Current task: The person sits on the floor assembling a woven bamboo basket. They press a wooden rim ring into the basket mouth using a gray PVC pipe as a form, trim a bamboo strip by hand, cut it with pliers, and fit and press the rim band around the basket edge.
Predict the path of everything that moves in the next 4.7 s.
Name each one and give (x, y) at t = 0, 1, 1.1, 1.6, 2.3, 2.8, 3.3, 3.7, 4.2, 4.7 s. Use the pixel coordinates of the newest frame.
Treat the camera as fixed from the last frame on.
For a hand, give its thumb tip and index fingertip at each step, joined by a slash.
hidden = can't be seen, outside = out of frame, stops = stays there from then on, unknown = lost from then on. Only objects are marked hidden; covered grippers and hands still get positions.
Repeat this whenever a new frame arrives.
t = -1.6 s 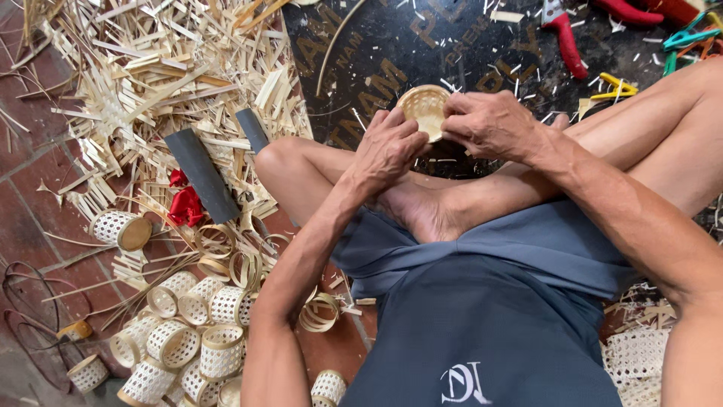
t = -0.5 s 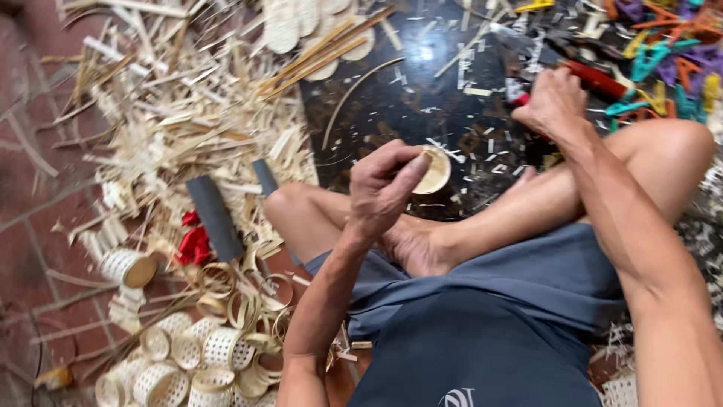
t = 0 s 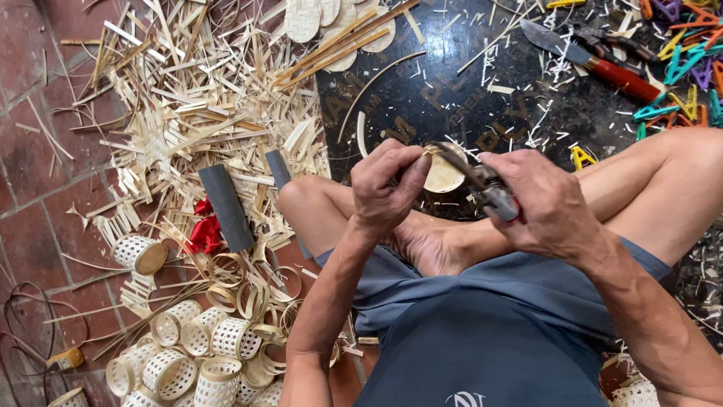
flat bamboo rim strip: (364, 133) (386, 157) (389, 158) (418, 169) (404, 217) (370, 216) (409, 187) (422, 190) (352, 209) (410, 217)
red-handled pruning shears: (488, 188) (533, 95) (536, 90) stops
dark metal pliers: (616, 44) (616, 44) (616, 44) (616, 44) (616, 44) (604, 41) (602, 53) (452, 196) (439, 216) (433, 232)
left hand: (425, 157)/(424, 153) (329, 207)/(340, 204) (301, 200)/(317, 201) (289, 176)/(309, 181) (365, 241)/(369, 244) (375, 231)/(377, 224) (410, 194)/(413, 186) (419, 195)/(421, 188) (418, 207)/(419, 202) (407, 222)/(410, 222)
right hand: (493, 205)/(490, 156) (523, 112)/(549, 73) (498, 118)/(512, 88) (542, 130)/(517, 124) (531, 135)/(514, 132) (615, 52)/(616, 40) (611, 74)/(604, 74) (485, 211)/(484, 201) (482, 231)/(480, 223) (481, 266)/(480, 261)

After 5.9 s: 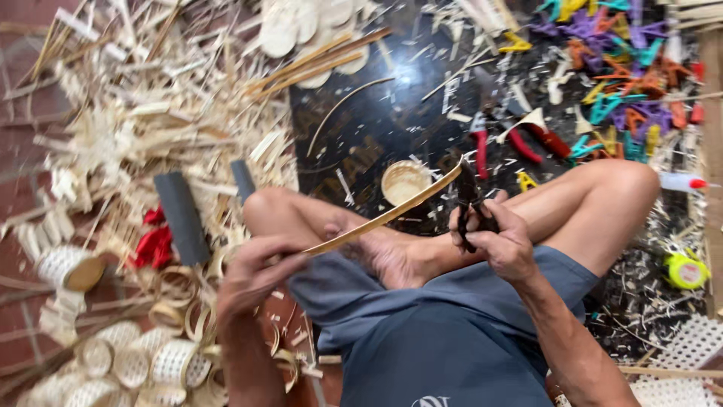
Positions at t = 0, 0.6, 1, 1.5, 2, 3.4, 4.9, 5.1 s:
flat bamboo rim strip: (390, 215) (349, 204) (315, 195) (402, 211) (399, 204) (326, 192) (418, 193) (408, 163)
dark metal pliers: (470, 203) (455, 213) (435, 214) (436, 224) (433, 219) (528, 90) (541, 87) (541, 87)
left hand: (303, 257)/(309, 249) (318, 201)/(333, 184) (396, 214)/(399, 205) (403, 219)/(403, 215) (397, 211)/(398, 204) (306, 209)/(310, 217) (388, 240)/(392, 232) (400, 230)/(405, 221)
right hand: (470, 240)/(473, 231) (459, 228)/(459, 212) (453, 230)/(453, 213) (462, 255)/(453, 247) (454, 246)/(454, 240) (535, 103)/(535, 94) (468, 220)/(463, 213) (427, 217)/(430, 208)

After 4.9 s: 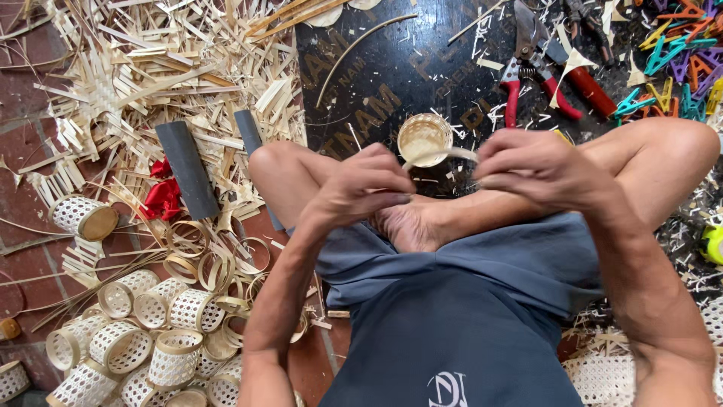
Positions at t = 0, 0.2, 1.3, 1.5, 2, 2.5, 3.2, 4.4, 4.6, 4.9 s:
small woven bamboo basket: (425, 140) (425, 140) (420, 140) (422, 139) (423, 135) (421, 134) (422, 136) (389, 246) (390, 259) (396, 274)
flat bamboo rim strip: (435, 151) (426, 117) (424, 118) (426, 116) (425, 115) (424, 113) (425, 116) (389, 219) (392, 232) (399, 247)
left hand: (398, 203)/(403, 194) (412, 191)/(418, 181) (415, 172)/(418, 172) (417, 175)/(421, 165) (408, 167)/(411, 159) (408, 167)/(414, 163) (407, 168)/(425, 160) (380, 283)/(380, 269) (386, 306)/(387, 289) (392, 321)/(390, 311)
right hand: (489, 183)/(484, 175) (443, 178)/(446, 168) (443, 178)/(439, 169) (441, 175)/(438, 165) (430, 177)/(427, 162) (431, 163)/(433, 159) (434, 160)/(432, 154) (415, 285)/(409, 269) (424, 303)/(419, 286) (431, 321)/(425, 304)

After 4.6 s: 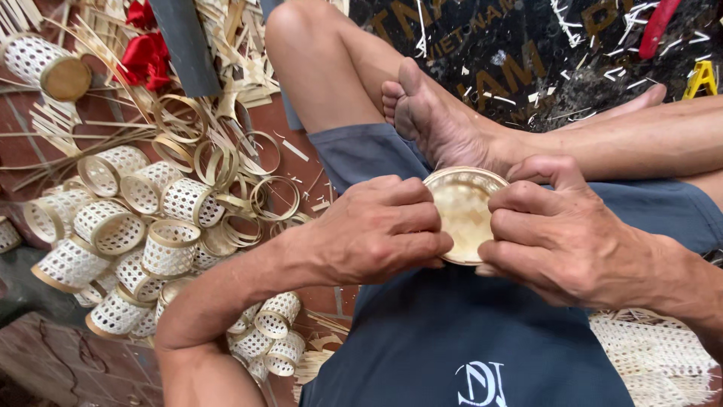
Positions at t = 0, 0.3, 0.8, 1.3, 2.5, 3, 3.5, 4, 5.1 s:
small woven bamboo basket: (464, 214) (467, 234) (468, 225) (468, 230) (461, 240) (459, 236) (456, 236) (449, 236) (461, 230)
flat bamboo rim strip: (464, 171) (467, 192) (467, 184) (470, 190) (458, 225) (457, 222) (458, 204) (452, 206) (465, 195)
left hand: (436, 265)/(445, 246) (439, 283)/(438, 270) (442, 272)/(441, 257) (454, 287)/(453, 267) (443, 287)/(445, 267) (442, 281)/(443, 266) (445, 289)/(441, 272) (438, 277)/(429, 268) (446, 267)/(458, 243)
right hand: (485, 269)/(486, 250) (487, 290)/(487, 272) (488, 279)/(487, 262) (490, 286)/(490, 270) (489, 289)/(502, 282) (487, 283)/(509, 279) (483, 282)/(482, 265) (470, 285)/(461, 266) (472, 280)/(477, 269)

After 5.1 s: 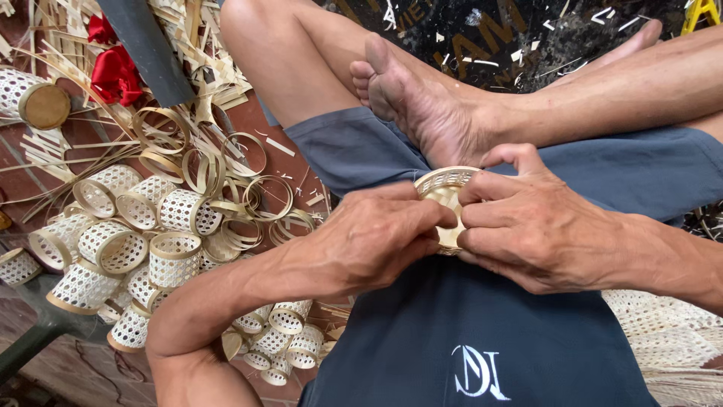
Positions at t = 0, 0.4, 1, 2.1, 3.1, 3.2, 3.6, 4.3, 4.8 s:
small woven bamboo basket: (447, 208) (453, 209) (436, 158) (430, 163) (423, 178) (424, 181) (427, 187) (410, 146) (412, 186)
flat bamboo rim strip: (447, 171) (453, 174) (438, 111) hidden hidden hidden hidden hidden hidden
left hand: (436, 249)/(446, 222) (433, 266)/(440, 256) (418, 223)/(419, 208) (409, 148)/(406, 129) (413, 179)/(395, 160) (410, 197)/(399, 171) (407, 224)/(411, 201) (365, 148)/(366, 126) (412, 211)/(406, 185)
right hand: (464, 259)/(468, 247) (474, 263)/(466, 255) (489, 182)/(467, 141) (450, 148)/(455, 127) (446, 157)/(450, 141) (453, 175)/(455, 156) (476, 215)/(478, 195) (449, 121)/(440, 112) (441, 202)/(427, 178)

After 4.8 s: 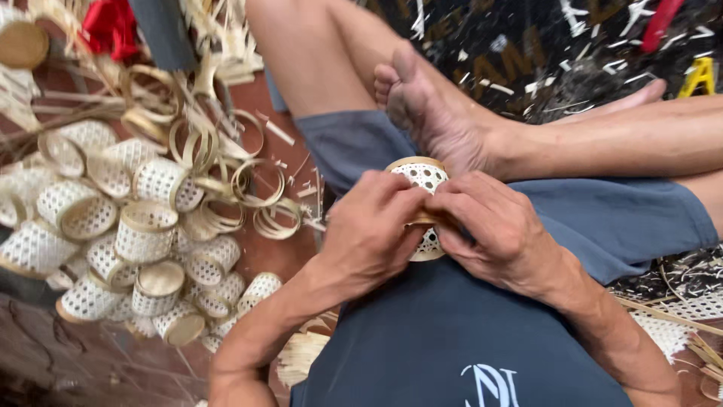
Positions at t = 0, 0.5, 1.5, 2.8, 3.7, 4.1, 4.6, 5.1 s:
small woven bamboo basket: (419, 206) (427, 218) (430, 191) (477, 53) (507, 21) outside outside (322, 15)
left hand: (413, 229)/(414, 204) (418, 239)/(401, 242) (430, 205)/(425, 204) (453, 14)/outside (480, 7)/outside outside outside outside
right hand: (444, 225)/(438, 202) (448, 268)/(468, 242) (447, 217)/(461, 213) outside (543, 26)/(541, 26) outside outside (330, 15)/(338, 22)

